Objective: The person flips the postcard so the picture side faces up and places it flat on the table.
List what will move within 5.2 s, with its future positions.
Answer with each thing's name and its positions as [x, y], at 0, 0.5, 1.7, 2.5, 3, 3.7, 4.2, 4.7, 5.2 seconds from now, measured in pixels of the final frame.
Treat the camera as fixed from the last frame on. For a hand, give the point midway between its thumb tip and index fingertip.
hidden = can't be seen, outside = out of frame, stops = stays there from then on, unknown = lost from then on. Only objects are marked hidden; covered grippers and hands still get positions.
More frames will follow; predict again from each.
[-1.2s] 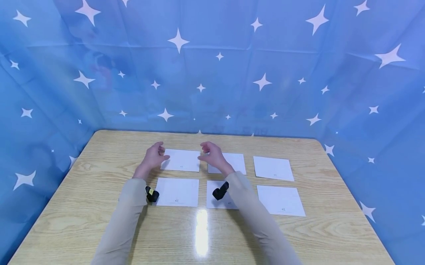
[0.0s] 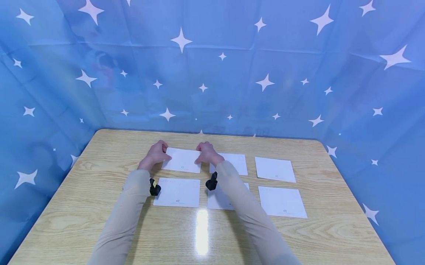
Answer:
red postcard with large characters and white back: [182, 160] [182, 159] [183, 154] [183, 154] [183, 152] [182, 155] [182, 157] stops

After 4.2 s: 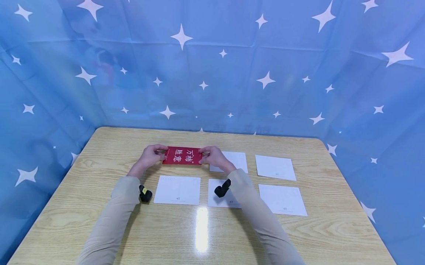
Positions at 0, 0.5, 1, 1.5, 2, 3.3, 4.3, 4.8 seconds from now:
left hand: [171, 153] [174, 154] [175, 156] [175, 155] [176, 152] [215, 150] [222, 154] [222, 156]
right hand: [203, 156] [203, 159] [203, 162] [203, 163] [207, 155] [236, 150] [241, 155] [242, 156]

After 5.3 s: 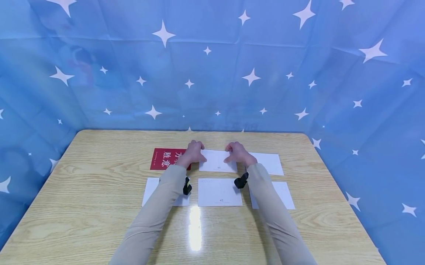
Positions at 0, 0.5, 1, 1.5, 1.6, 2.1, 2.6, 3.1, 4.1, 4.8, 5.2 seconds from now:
dark red postcard with small text and white back: [218, 161] [218, 160] [218, 157] [218, 152] [218, 152] [218, 152] [219, 151] [220, 152] [219, 158] [219, 160] [218, 161]
right hand: [230, 156] [233, 156] [239, 155] [243, 153] [243, 153] [243, 152] [241, 151] [244, 152] [240, 158] [238, 159] [238, 161]

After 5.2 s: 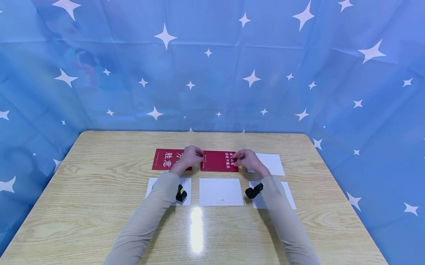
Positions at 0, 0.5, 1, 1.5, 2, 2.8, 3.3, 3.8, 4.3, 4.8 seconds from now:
left hand: [209, 156] [213, 155] [220, 154] [236, 154] [249, 157] [258, 157] stops
right hand: [239, 161] [241, 158] [249, 154] [259, 154] [268, 155] [280, 157] stops

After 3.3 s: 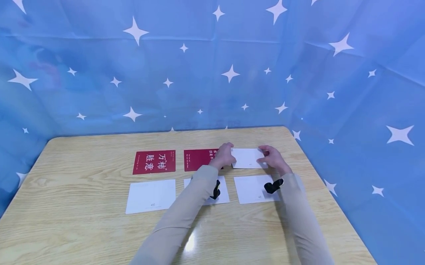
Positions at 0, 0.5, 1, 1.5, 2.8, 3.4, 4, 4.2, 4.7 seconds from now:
right hand: [264, 154] [262, 154] [262, 154] [263, 153] [274, 153] [275, 151] [269, 155] [268, 156] [266, 157]

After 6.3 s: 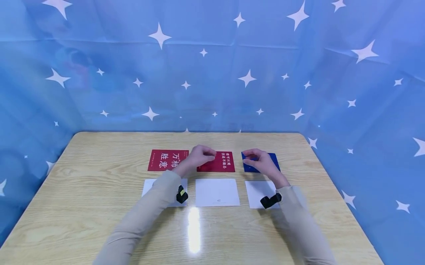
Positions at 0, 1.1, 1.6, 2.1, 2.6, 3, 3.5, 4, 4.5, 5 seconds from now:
postcard with white back: [165, 193] [165, 193] [165, 193] [165, 193] [163, 193] [163, 194] [163, 194] [164, 192] [163, 184] [163, 181]
left hand: [221, 155] [178, 169] [161, 176] [153, 181] [153, 185] [153, 186] [153, 185] [152, 184] [147, 181] [146, 182]
right hand: [248, 157] [201, 173] [188, 179] [186, 183] [186, 185] [186, 186] [186, 186] [188, 187] [190, 180] [188, 179]

